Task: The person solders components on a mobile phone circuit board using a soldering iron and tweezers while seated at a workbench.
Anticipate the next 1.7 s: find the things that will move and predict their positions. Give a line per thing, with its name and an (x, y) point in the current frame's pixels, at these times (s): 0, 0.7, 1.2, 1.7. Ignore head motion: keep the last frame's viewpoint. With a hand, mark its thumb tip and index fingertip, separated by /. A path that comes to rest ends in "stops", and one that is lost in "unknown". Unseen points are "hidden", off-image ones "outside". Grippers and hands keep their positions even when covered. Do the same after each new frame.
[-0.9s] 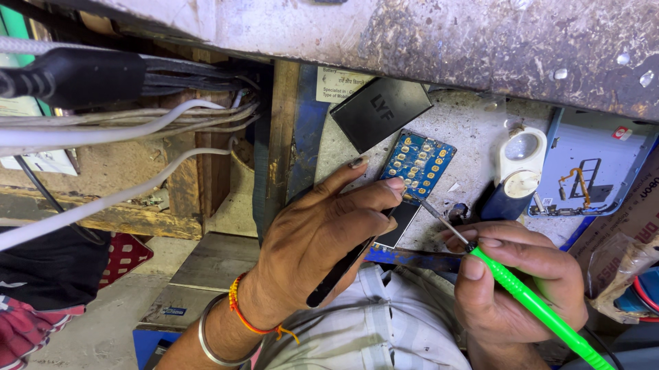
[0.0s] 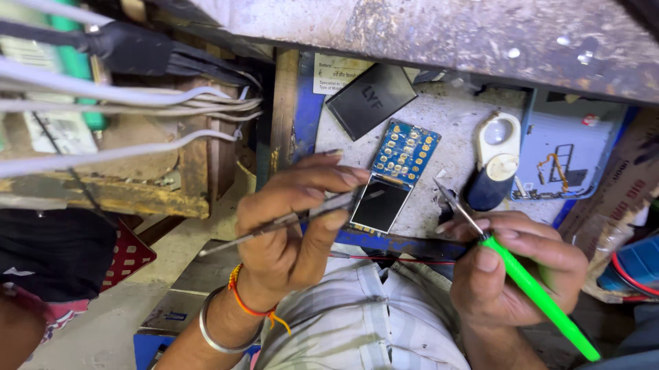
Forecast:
green soldering iron: (523, 275) (552, 293) (533, 275) (528, 266)
black metal tweezers: (286, 221) (319, 198) (332, 213) (330, 207)
left hand: (343, 216)/(316, 200) (368, 199)/(352, 178) (379, 196)/(369, 185) (380, 190)/(369, 177)
right hand: (488, 254)/(522, 238) (521, 267)/(540, 254) (506, 257)/(528, 241) (502, 249)/(526, 234)

